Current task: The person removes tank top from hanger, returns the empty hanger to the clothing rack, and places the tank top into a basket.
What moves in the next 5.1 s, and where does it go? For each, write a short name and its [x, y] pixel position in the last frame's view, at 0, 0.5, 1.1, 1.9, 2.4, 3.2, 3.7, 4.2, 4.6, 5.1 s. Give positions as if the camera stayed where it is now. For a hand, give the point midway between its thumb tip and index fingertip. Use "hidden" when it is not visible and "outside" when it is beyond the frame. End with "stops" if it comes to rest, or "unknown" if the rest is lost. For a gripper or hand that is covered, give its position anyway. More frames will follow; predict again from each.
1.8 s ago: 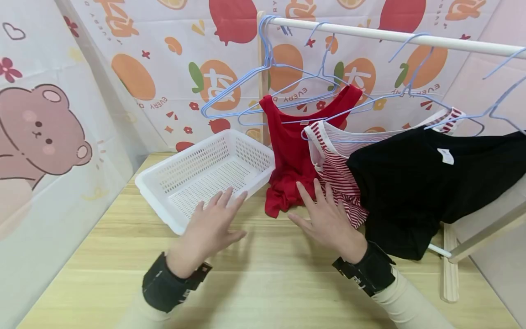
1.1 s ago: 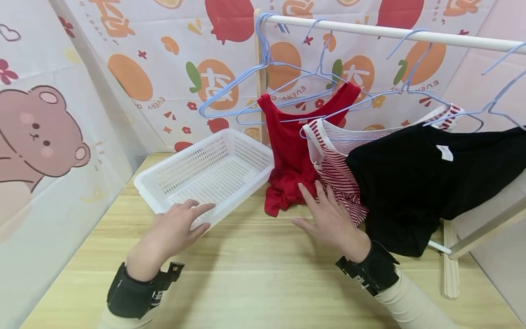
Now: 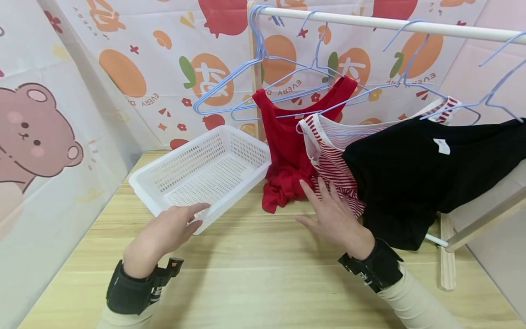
light blue wire hanger: [485, 104] [485, 104] [485, 104] [485, 104] [485, 104] [485, 104] [489, 102] [491, 103] [490, 102] [495, 97]
right hand: [286, 200] [302, 193] [341, 184] [412, 159] [440, 138] [470, 108] [466, 108] [468, 104] [465, 102] [472, 94]

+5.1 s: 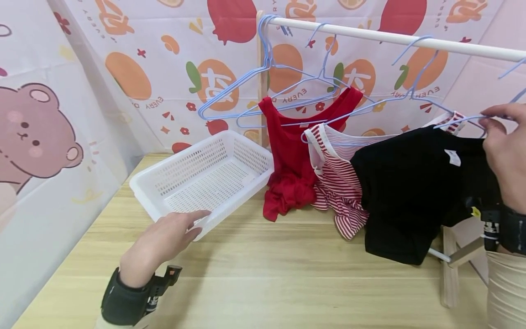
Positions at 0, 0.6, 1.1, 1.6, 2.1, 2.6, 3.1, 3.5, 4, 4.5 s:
black top: [427, 187] [430, 173] [424, 177] [408, 188] [394, 197] [369, 193] [343, 192] [335, 193] [329, 208] [326, 219]
light blue wire hanger: [504, 113] [515, 93] [506, 104] [482, 121] [442, 133] [404, 128] [381, 126] [374, 127] [360, 151] [353, 168]
right hand: [480, 109] [482, 92] [474, 102] [452, 120] [417, 134] [375, 129] [350, 123] [341, 125] [327, 150] [323, 170]

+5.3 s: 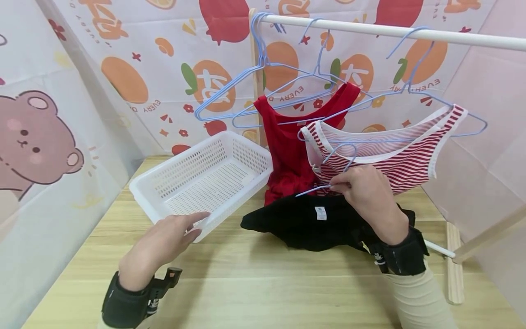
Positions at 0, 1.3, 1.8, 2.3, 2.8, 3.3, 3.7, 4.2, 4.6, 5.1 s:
light blue wire hanger: [343, 183] [344, 186] [344, 186] [343, 189] [346, 189] [352, 189] [357, 186] [357, 186] [358, 185] [361, 183]
left hand: [191, 227] [207, 214] [252, 213] [281, 211] [275, 211] [267, 212] [262, 206] [255, 205] [250, 201] [246, 197]
right hand: [317, 185] [318, 186] [319, 187] [317, 190] [319, 191] [325, 191] [330, 188] [332, 188] [333, 185] [337, 183]

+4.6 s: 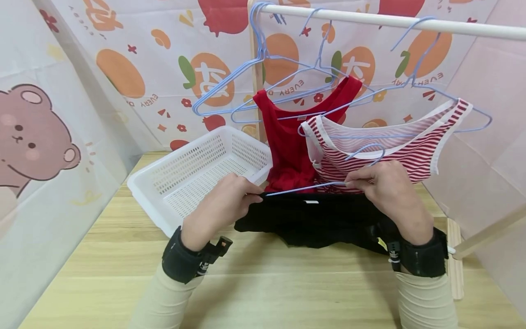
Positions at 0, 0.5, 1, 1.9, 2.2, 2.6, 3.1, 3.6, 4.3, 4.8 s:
black top: [325, 219] [326, 218] [326, 216] [327, 216] [326, 217] [327, 222] [330, 227] [333, 229] stops
light blue wire hanger: [360, 182] [363, 180] [372, 175] [363, 174] [362, 173] [352, 179] [340, 184] [341, 185] [357, 181] [375, 177]
left hand: [249, 199] [246, 194] [239, 191] [247, 189] [247, 189] [254, 197] [261, 204] stops
right hand: [334, 182] [338, 180] [351, 175] [340, 174] [339, 174] [333, 178] [322, 182] [324, 183] [348, 179] [373, 176]

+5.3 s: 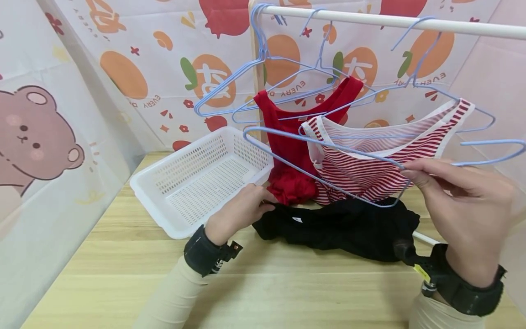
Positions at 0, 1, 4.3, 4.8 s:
light blue wire hanger: [399, 171] [424, 179] hidden [483, 145]
left hand: [263, 207] [261, 208] [260, 217] [262, 218]
right hand: [400, 165] [415, 168] unknown

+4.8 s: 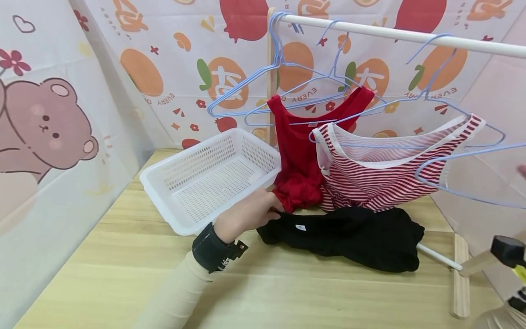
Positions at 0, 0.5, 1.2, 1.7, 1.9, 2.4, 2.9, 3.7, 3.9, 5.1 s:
left hand: [269, 219] [269, 218] [265, 216] [223, 207] [213, 211] [196, 218] [193, 223] stops

